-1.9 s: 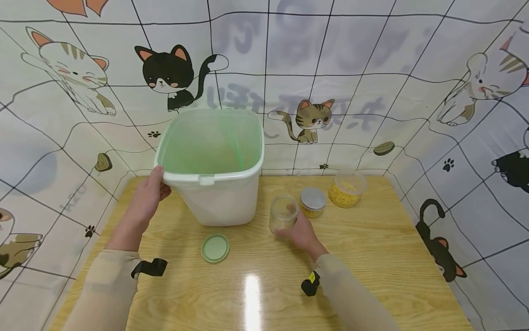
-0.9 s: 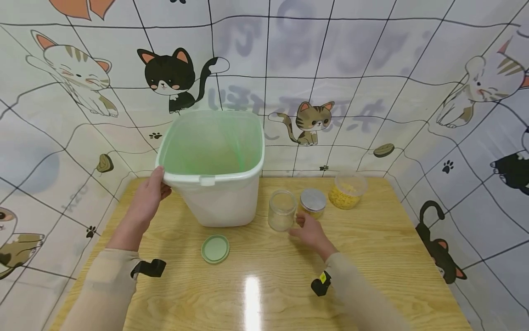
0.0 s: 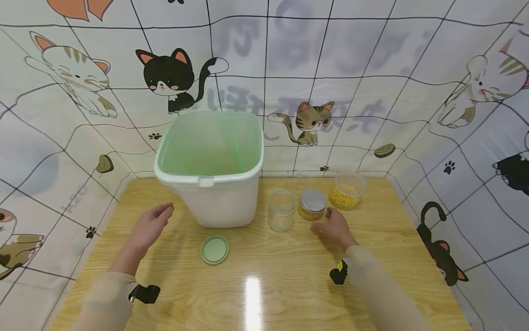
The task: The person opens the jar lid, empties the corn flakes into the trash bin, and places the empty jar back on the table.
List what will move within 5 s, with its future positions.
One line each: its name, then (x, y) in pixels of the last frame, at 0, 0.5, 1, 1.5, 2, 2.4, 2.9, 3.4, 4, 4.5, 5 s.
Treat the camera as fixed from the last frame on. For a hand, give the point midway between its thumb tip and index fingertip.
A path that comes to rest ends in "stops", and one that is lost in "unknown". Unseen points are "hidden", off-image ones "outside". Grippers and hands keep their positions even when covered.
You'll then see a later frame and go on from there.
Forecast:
short clear screw-top jar: (312, 210) (312, 210) (314, 211) (321, 213) (320, 217) (304, 234) (275, 250) (271, 251) stops
silver metal lid: (313, 200) (313, 200) (315, 200) (322, 201) (319, 206) (300, 223) (267, 242) (263, 243) (260, 241) stops
left hand: (175, 205) (196, 224) (204, 227) (218, 228) (236, 231) (246, 235) (268, 244) (270, 243) (270, 240) (265, 245) (266, 244)
right hand: (323, 216) (315, 212) (319, 208) (324, 209) (320, 214) (304, 232) (273, 249) (266, 249) stops

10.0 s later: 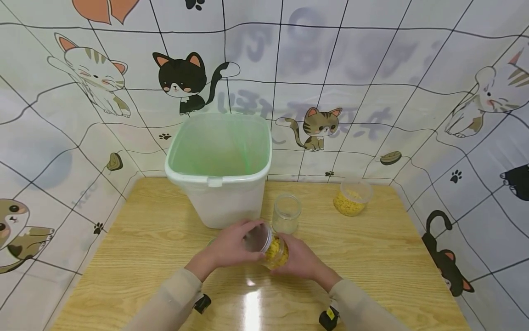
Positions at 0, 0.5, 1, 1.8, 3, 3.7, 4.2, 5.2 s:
short clear screw-top jar: (274, 251) (280, 252) (288, 250) (293, 251) (297, 250) (307, 245) (325, 231) (318, 181)
silver metal lid: (257, 238) (244, 240) (243, 247) (249, 250) (250, 256) stops
left hand: (268, 239) (254, 239) (253, 246) (257, 247) (251, 254) (238, 240) (199, 217) (171, 165)
right hand: (274, 254) (283, 254) (291, 252) (296, 252) (300, 252) (311, 247) (328, 232) (320, 184)

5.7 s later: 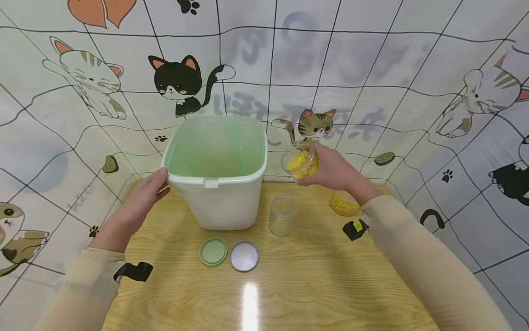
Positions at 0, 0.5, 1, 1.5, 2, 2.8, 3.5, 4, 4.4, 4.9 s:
short clear screw-top jar: (300, 161) (284, 142) (266, 134) (261, 133) (261, 132) (260, 130) stops
right hand: (303, 164) (288, 150) (274, 137) (269, 133) (269, 133) (268, 130) (267, 123) (267, 120) stops

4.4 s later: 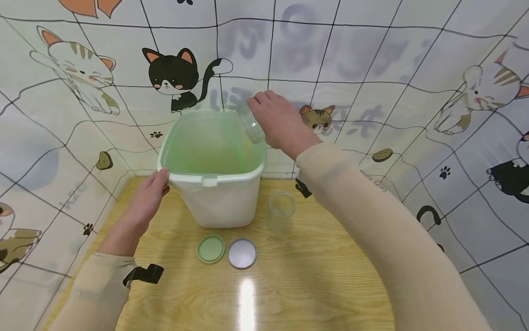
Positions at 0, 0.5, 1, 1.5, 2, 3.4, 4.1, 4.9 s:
short clear screw-top jar: (255, 123) (258, 123) (263, 127) (279, 126) (303, 130) (316, 181) (314, 209) (308, 217)
right hand: (264, 117) (266, 115) (270, 124) (287, 125) (310, 132) (322, 183) (320, 209) (313, 220)

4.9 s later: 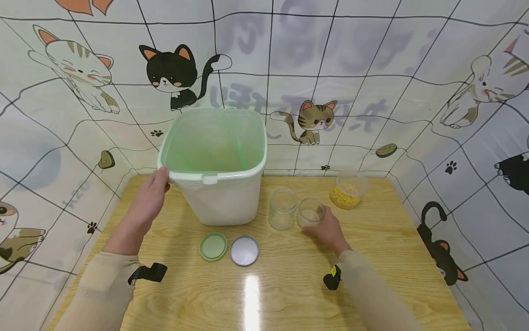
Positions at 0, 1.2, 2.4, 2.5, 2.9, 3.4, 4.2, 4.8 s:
right hand: (315, 217) (346, 214) (355, 196) (356, 194) (357, 196) (356, 196) (354, 203) (355, 203)

